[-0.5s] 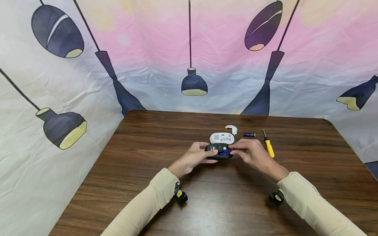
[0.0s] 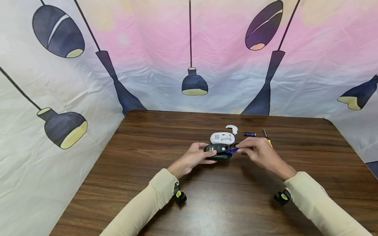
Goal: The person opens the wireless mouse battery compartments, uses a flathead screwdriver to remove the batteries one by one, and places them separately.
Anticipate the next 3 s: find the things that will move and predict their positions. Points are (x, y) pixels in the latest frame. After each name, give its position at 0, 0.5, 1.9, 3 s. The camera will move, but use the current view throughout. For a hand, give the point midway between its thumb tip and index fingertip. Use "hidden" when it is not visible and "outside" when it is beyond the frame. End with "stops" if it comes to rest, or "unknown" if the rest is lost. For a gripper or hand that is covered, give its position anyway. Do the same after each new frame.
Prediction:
blue AA battery: (232, 151) (245, 149) (258, 153) (258, 153)
right hand: (234, 149) (247, 148) (260, 153) (259, 153)

